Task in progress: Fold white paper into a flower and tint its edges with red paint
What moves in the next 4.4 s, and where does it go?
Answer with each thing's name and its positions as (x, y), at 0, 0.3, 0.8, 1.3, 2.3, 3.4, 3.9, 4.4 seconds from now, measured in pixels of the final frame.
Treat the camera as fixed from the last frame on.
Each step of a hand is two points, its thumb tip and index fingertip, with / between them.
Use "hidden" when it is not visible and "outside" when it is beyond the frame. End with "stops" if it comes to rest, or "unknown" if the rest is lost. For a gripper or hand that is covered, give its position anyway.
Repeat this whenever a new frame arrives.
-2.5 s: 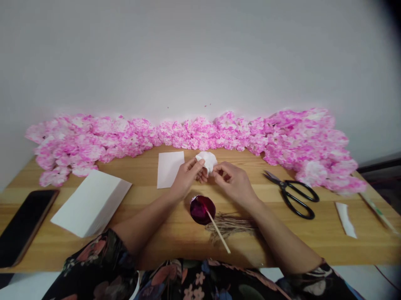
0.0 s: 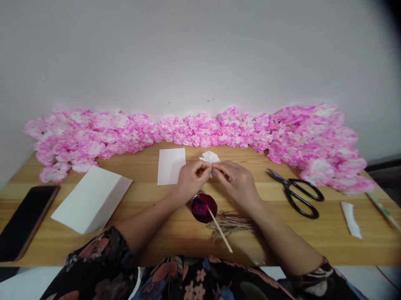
right hand: (217, 170)/(208, 167) (218, 168)/(213, 166) (218, 169)/(211, 169) (217, 170)/(212, 171) stops

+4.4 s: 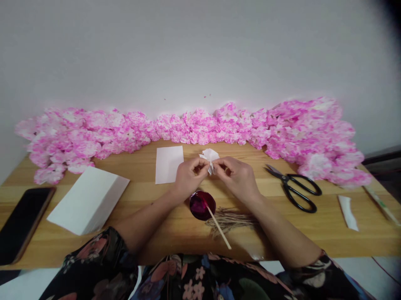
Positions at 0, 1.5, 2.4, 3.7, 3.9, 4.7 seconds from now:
left hand: (208, 166)/(209, 169) (208, 164)/(205, 164) (208, 165)/(205, 169) (209, 168)/(209, 172) (210, 170)/(210, 173) (204, 159)/(203, 163)

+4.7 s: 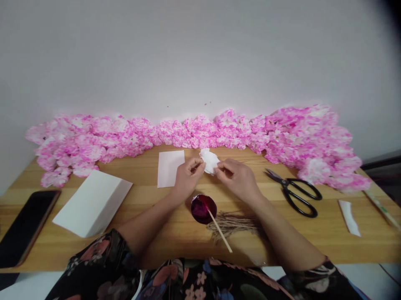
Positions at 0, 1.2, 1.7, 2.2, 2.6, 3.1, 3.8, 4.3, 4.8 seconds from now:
left hand: (205, 164)/(204, 168) (208, 170)/(208, 173) (207, 165)/(205, 168) (211, 168)/(207, 172) (210, 168)/(205, 172) (208, 165)/(204, 169) (212, 172)/(209, 175) (208, 167)/(202, 157) (207, 169)/(203, 153)
right hand: (216, 170)/(217, 174) (216, 168)/(214, 169) (222, 163)/(219, 167) (214, 169)/(216, 173) (220, 166)/(218, 166) (216, 168)/(217, 171) (218, 166)/(216, 165) (229, 176)/(220, 170) unknown

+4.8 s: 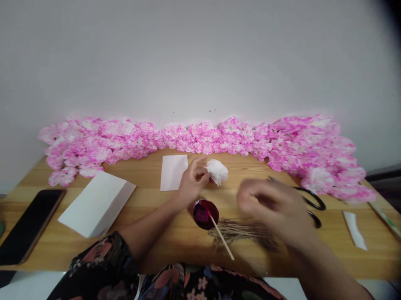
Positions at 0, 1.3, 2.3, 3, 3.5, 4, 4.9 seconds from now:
left hand: (210, 174)/(207, 158) (214, 177)/(216, 178) (211, 175)/(214, 174) (211, 175)/(215, 175) (213, 176)/(215, 175) (212, 177)/(213, 179) (212, 177)/(214, 179)

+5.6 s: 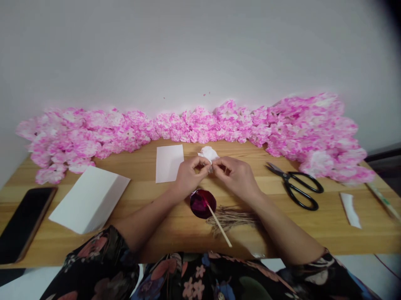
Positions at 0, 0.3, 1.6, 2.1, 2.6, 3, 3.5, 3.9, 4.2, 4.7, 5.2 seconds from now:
right hand: (215, 167)/(212, 169) (216, 166)/(211, 168) (216, 167)/(214, 169) (221, 163)/(219, 166) (237, 200)/(237, 209) (215, 165)/(214, 165) (217, 161)/(216, 164) (216, 164)/(212, 164) (215, 164)/(212, 165) (214, 165)/(212, 167) (215, 166)/(212, 168)

